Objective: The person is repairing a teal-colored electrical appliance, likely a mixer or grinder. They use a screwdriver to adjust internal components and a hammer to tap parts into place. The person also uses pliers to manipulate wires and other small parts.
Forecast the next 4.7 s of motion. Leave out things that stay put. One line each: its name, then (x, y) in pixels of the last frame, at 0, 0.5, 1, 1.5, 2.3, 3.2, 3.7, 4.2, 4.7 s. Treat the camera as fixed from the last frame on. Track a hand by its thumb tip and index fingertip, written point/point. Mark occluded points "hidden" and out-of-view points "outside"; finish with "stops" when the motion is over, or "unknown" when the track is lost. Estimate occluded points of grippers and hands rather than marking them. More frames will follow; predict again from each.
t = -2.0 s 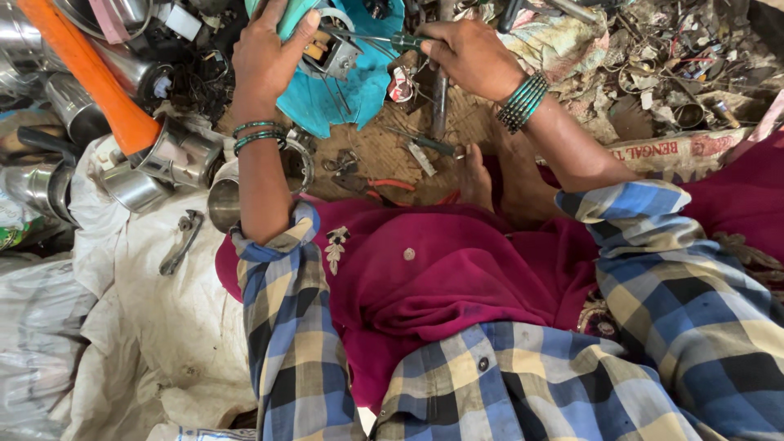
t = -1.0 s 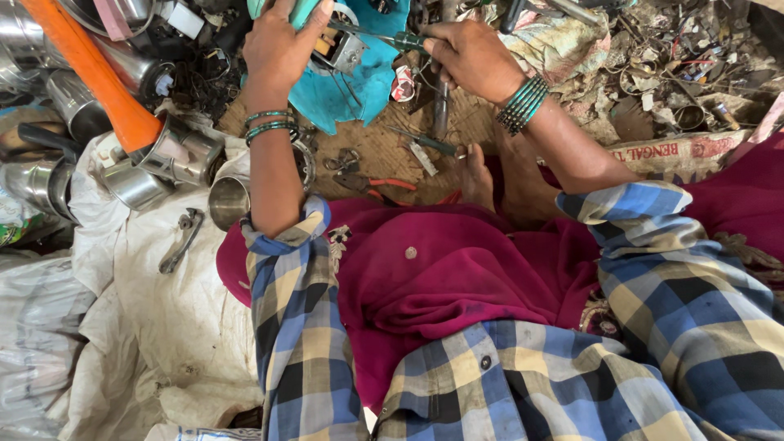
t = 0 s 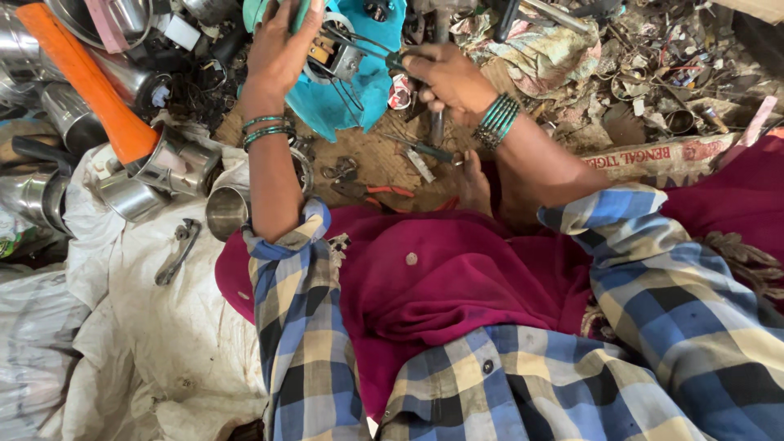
green-handled screwdriver: (391, 59) (393, 54) (403, 50) (394, 69) (391, 74) (390, 75) (370, 88) (365, 83) (373, 80)
left hand: (320, 13)/outside (328, 15)/outside (327, 16)/outside (332, 11)/(299, 3) (332, 14)/(305, 3) (333, 15)/(304, 6) (335, 12)/outside stops
right hand: (404, 64)/(402, 57) (414, 66)/(399, 41) (417, 58)/(419, 39) (407, 73)/(407, 70) (400, 82)/(404, 66) (398, 87)/(400, 67) (380, 85)/(373, 88) (370, 98)/(361, 76) (378, 83)/(392, 79)

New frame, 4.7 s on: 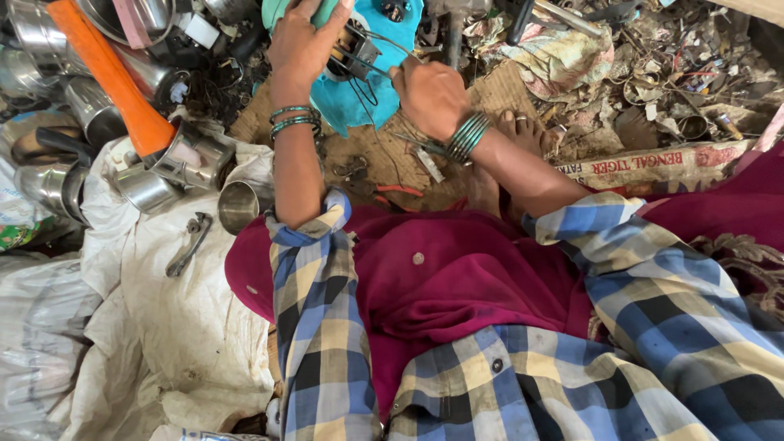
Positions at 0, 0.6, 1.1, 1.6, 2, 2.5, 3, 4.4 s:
right hand: (392, 80)/(406, 76) (395, 82)/(402, 63) (390, 82)/(415, 82) (400, 76)/(425, 88) (399, 76)/(425, 90) (399, 77)/(414, 99) (383, 82)/(381, 70) (387, 90)/(404, 76)

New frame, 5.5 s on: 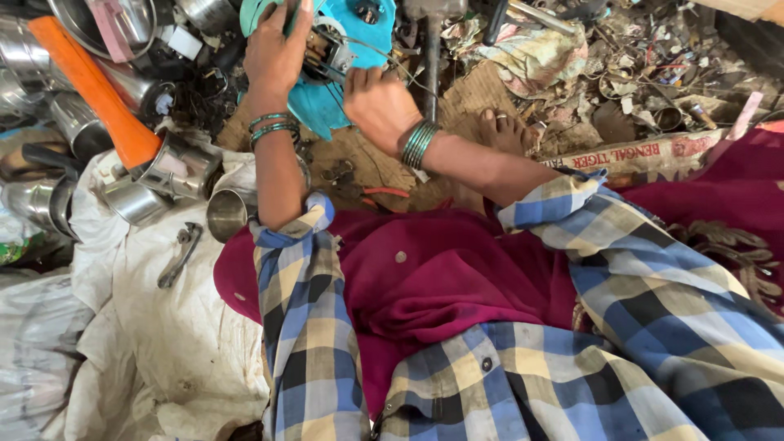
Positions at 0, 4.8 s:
green-handled screwdriver: (341, 78) (377, 65)
right hand: (368, 100)/(369, 80) (401, 83)/(409, 88)

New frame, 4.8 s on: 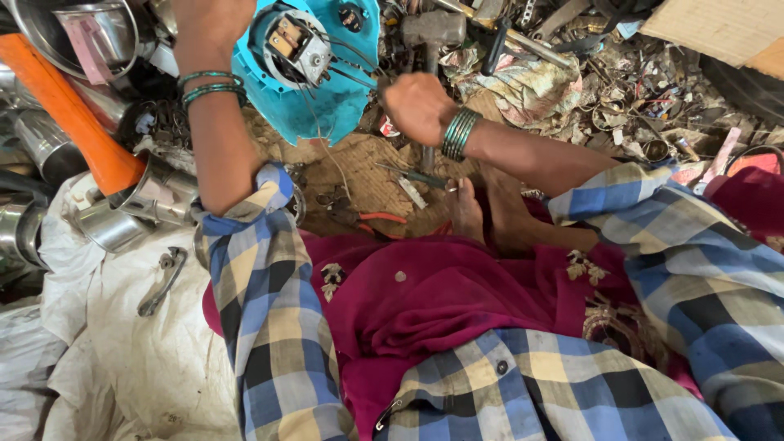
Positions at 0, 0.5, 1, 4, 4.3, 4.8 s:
teal mixer housing with motor: hidden (309, 51) (300, 52) (314, 71) (318, 95) (322, 115)
green-handled screwdriver: (375, 87) (381, 84) (392, 102) (423, 92) (473, 73) (502, 86)
right hand: (398, 105)/(406, 110) (408, 107)/(393, 88) (392, 111)/(390, 103) (426, 101)/(425, 82) (480, 84)/(479, 62) (502, 94)/(488, 78)

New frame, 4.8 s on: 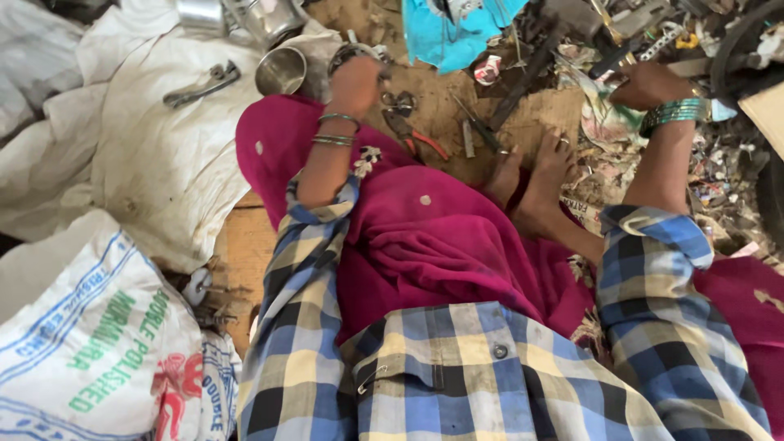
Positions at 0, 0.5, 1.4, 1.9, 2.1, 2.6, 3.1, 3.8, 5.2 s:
green-handled screwdriver: (609, 93) (580, 126) stops
small metal part with wire: (397, 103) (399, 103) (447, 80) (461, 72) (461, 79) (469, 68) (471, 79) (473, 61) (455, 84)
left hand: (380, 86)/(380, 78) (390, 98)/(391, 98) (440, 69)/(441, 79) (462, 85)/(458, 90) (459, 97)/(452, 85) (459, 74)/(459, 69) (463, 81)/(462, 66) (463, 53)/(463, 49) (453, 68)/(455, 66)
right hand: (606, 99)/(602, 78) (590, 69)/(599, 48) (472, 66)/(466, 67) (482, 52)/(479, 80) (488, 51)/(486, 85) (495, 50)/(492, 79) (492, 62)/(485, 89) (487, 54)/(478, 78) (481, 89)/(484, 68)

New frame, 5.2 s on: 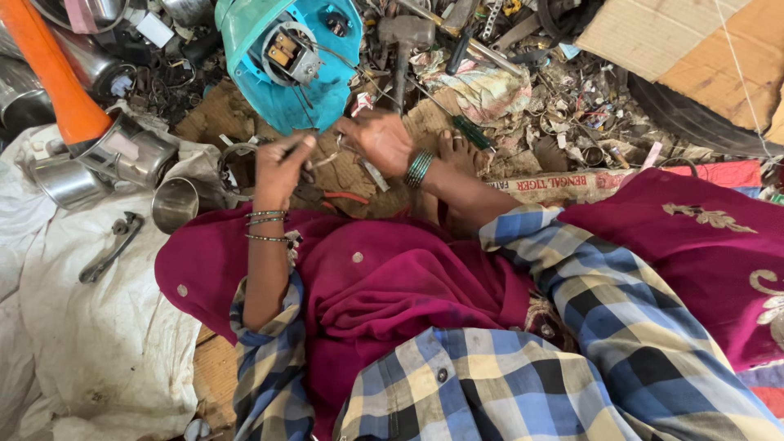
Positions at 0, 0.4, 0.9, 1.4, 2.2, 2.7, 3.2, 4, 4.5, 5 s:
left hand: (311, 139)/(314, 134) (339, 154)/(330, 138) (312, 142)/(316, 141) (309, 135)/(317, 123) (352, 158)/(310, 104) (392, 203)/(396, 179) (417, 220)/(422, 193) (426, 223)/(430, 184) (427, 228)/(433, 196) (436, 233)/(434, 180)
right hand: (347, 141)/(341, 123) (359, 135)/(343, 124) (340, 137)/(332, 127) (326, 151)/(325, 144) (337, 149)/(337, 132) unknown

